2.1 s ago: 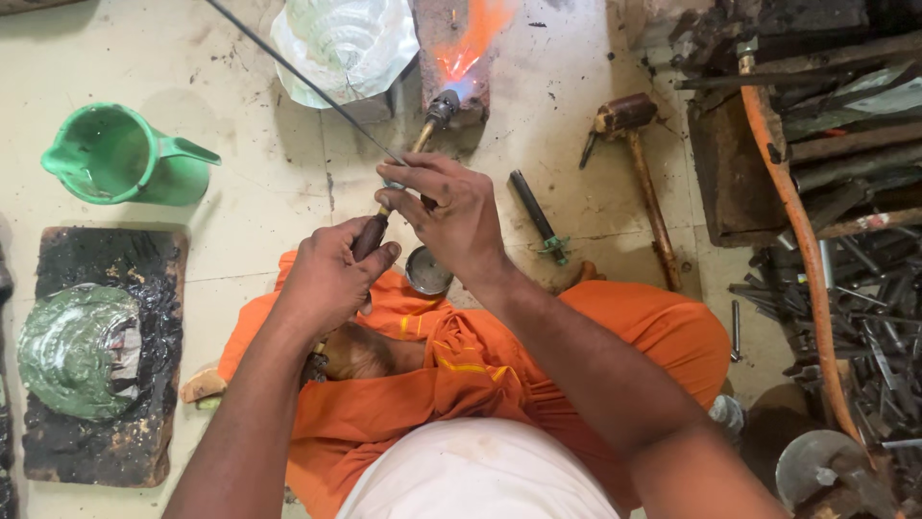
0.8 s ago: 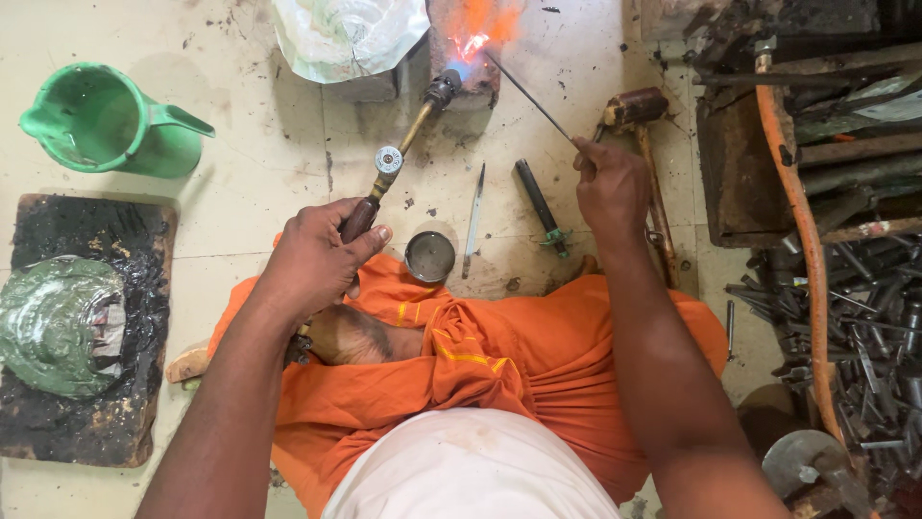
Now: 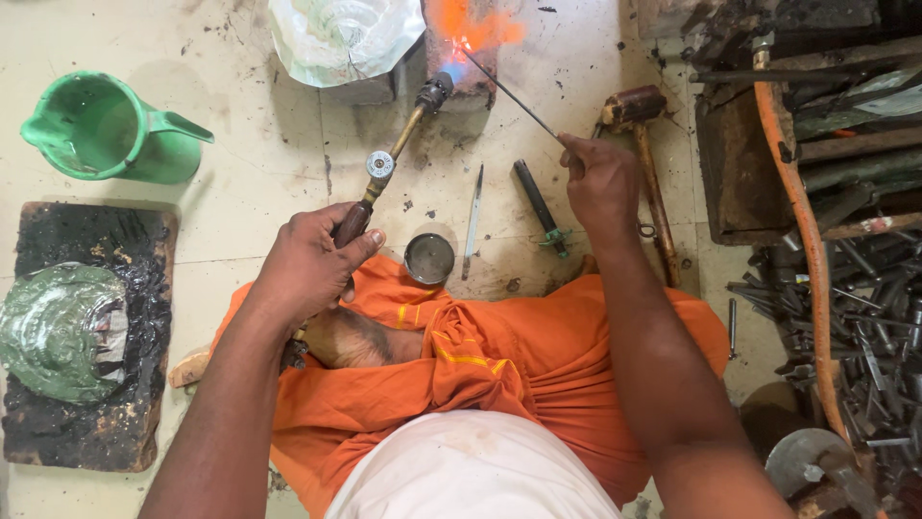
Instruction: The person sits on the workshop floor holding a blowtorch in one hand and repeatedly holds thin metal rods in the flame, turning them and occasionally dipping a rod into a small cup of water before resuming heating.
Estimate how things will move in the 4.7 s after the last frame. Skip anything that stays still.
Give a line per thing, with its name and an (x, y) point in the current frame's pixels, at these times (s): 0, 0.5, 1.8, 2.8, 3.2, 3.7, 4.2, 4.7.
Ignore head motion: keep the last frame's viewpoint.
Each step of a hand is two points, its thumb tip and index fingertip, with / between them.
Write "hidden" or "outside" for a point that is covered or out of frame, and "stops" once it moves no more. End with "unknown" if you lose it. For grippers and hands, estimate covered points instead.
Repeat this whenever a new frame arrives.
brass blowtorch with wooden handle: (380, 166) (382, 169) (335, 176) (343, 170) (341, 170) (343, 170) (353, 170) (370, 170)
long thin metal rod with ring end: (559, 140) (573, 135) (549, 88) (549, 88) (560, 91) (556, 90) (589, 115) (589, 145)
left hand: (381, 235)/(364, 250) (383, 240)/(367, 251) (335, 251)/(312, 266) (342, 247)/(331, 256) (342, 246)/(323, 259) (345, 246)/(326, 262) (354, 247)/(322, 269) (369, 245)/(340, 264)
right hand: (577, 156)/(561, 133) (585, 151)/(575, 130) (542, 95)/(529, 97) (550, 95)/(532, 96) (558, 99)/(543, 98) (562, 89)/(537, 94) (601, 124)/(577, 106) (607, 163)/(587, 139)

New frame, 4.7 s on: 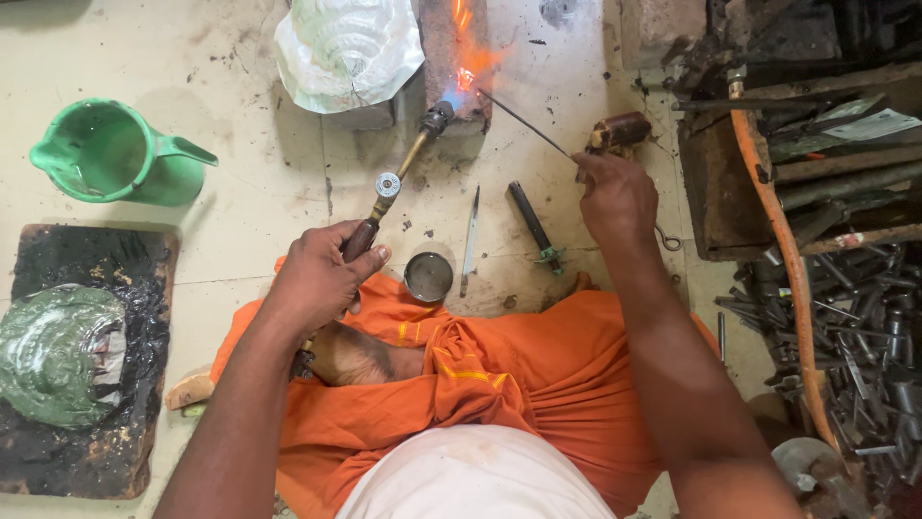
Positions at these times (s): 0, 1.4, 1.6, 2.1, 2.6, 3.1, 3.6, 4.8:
brass blowtorch with wooden handle: (388, 186) (381, 191) (379, 190) (378, 191) (380, 189) (387, 185) (370, 190) (362, 196)
long thin metal rod with ring end: (576, 161) (551, 169) (553, 166) (546, 163) (556, 158) (556, 161) (559, 144) (552, 134)
left hand: (387, 251)/(361, 269) (380, 256)/(361, 272) (379, 257)/(366, 266) (379, 256)/(358, 272) (381, 254)/(364, 269) (386, 252)/(371, 265) (371, 257)/(355, 268) (365, 261)/(353, 270)
right hand: (593, 176)/(575, 156) (563, 179)/(549, 163) (567, 180)/(552, 164) (558, 177)/(543, 158) (569, 171)/(555, 153) (567, 173)/(553, 155) (576, 158)/(564, 142) (570, 141)/(558, 126)

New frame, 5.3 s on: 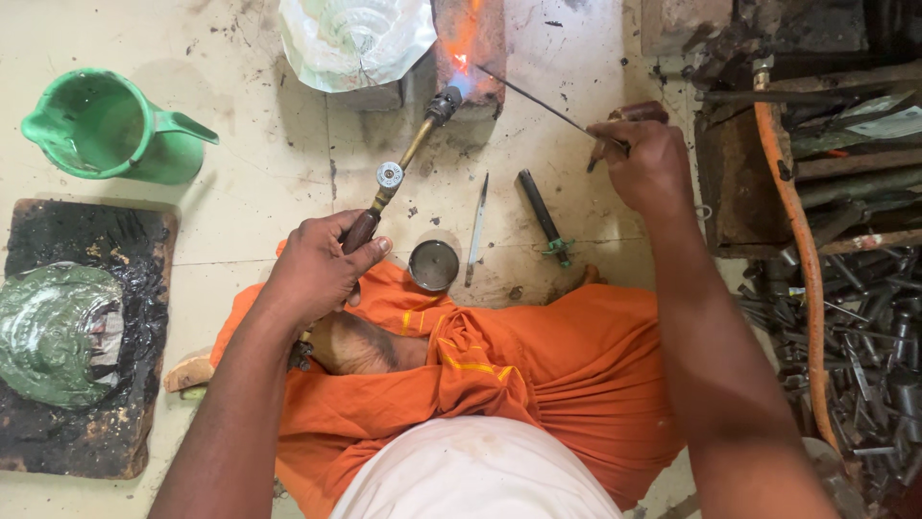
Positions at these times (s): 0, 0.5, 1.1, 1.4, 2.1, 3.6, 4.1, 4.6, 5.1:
long thin metal rod with ring end: (591, 134) (520, 211) (495, 230) (495, 230) (495, 230) (492, 224) (500, 206) (492, 194) (507, 202)
left hand: (386, 245)/(377, 250) (380, 256)/(369, 263) (387, 261)/(363, 277) (392, 260)/(373, 273) (399, 253)/(364, 276) stops
right hand: (607, 140)/(594, 126) (522, 254)/(525, 210) (484, 269)/(502, 225) (410, 242)/(426, 181) (384, 201)/(380, 158) (492, 273)/(497, 246) (506, 237)/(507, 215) (497, 224)/(496, 203) (510, 221)/(511, 201)

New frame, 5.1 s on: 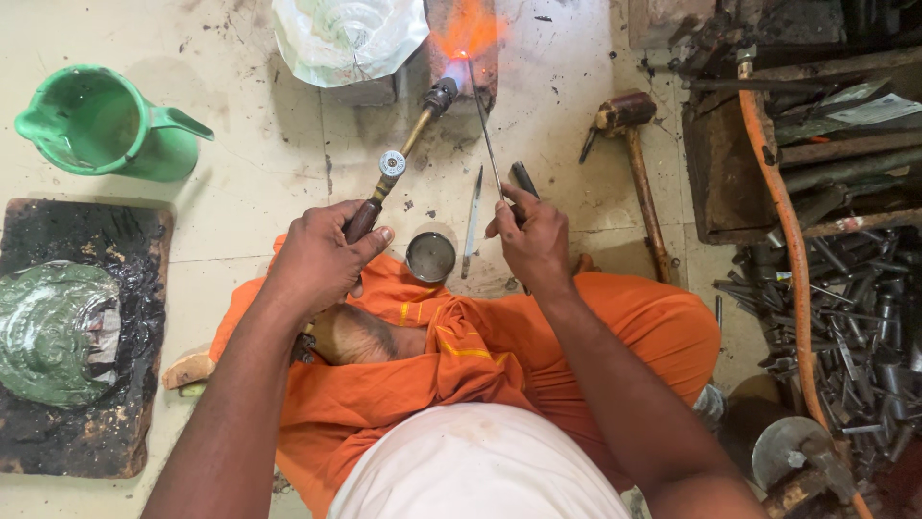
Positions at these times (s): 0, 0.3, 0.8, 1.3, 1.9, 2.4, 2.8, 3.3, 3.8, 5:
long thin metal rod with ring end: (498, 185) (504, 183) (486, 176) (498, 185) (506, 187) (507, 176) (506, 182) (501, 184) (518, 170) (582, 139)
right hand: (502, 202)/(502, 184) (509, 205)/(508, 187) (490, 198)/(486, 182) (504, 207)/(501, 188) (512, 210)/(510, 195) (510, 197)/(509, 179) (510, 205)/(510, 188) (504, 200)/(501, 183) (524, 196)/(520, 178) (609, 167)/(600, 147)

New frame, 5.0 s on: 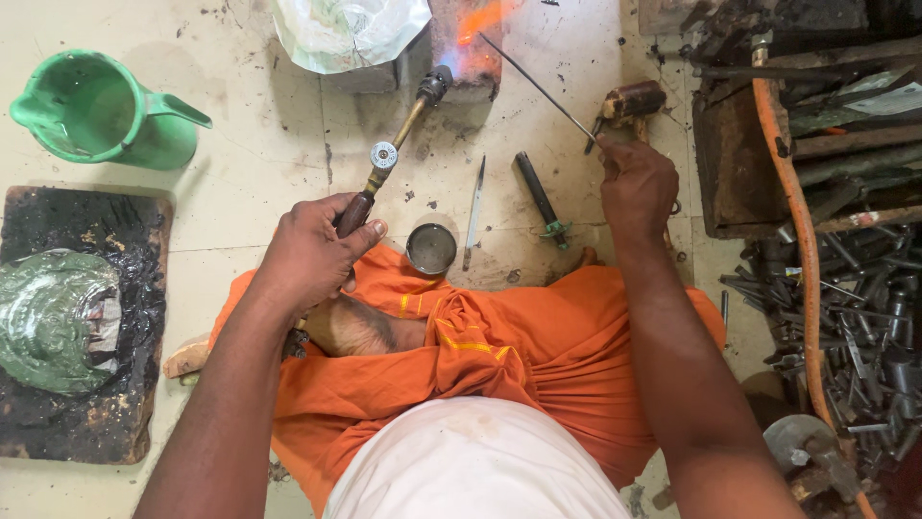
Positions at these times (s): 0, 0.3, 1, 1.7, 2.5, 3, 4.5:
brass blowtorch with wooden handle: (383, 156) (381, 157) (381, 158) (375, 161) (381, 164) (384, 167) (389, 175)
long thin metal rod with ring end: (582, 128) (578, 133) (577, 133) (567, 138) (567, 144) (572, 142) (478, 203)
right hand: (610, 158)/(600, 137) (607, 160)/(595, 139) (602, 160)/(591, 137) (595, 164)/(583, 145) (595, 169)/(583, 149) (599, 166)/(589, 147) (479, 273)/(479, 245)

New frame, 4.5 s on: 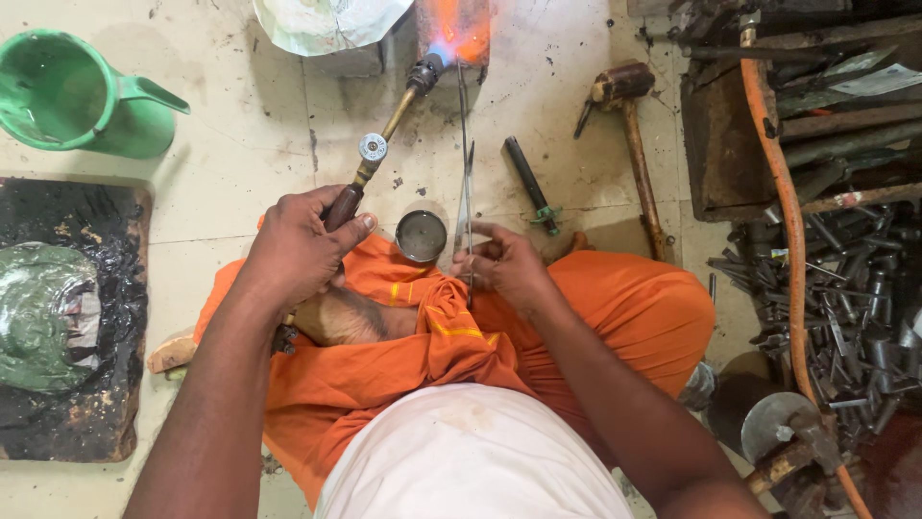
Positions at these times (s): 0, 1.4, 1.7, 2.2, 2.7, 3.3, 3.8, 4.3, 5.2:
steel tweezers: (462, 205) (576, 130) (605, 180) (584, 173) (583, 174) (607, 171) (625, 163) (668, 154) (491, 160)
left hand: (373, 219)/(348, 237) (374, 221)/(361, 227) (377, 221)/(361, 228) (378, 223)/(366, 217) (378, 222)/(368, 219) (377, 226)/(365, 226) (372, 227)/(356, 239) (372, 221)/(356, 233) (378, 214)/(365, 222)
right hand: (468, 254)/(468, 226) (575, 153)/(578, 152) (617, 197)/(617, 188) (595, 186)/(592, 182) (594, 189)/(592, 178) (617, 190)/(621, 176) (638, 184)/(637, 176) (679, 179)/(672, 177) (512, 175)/(511, 166)

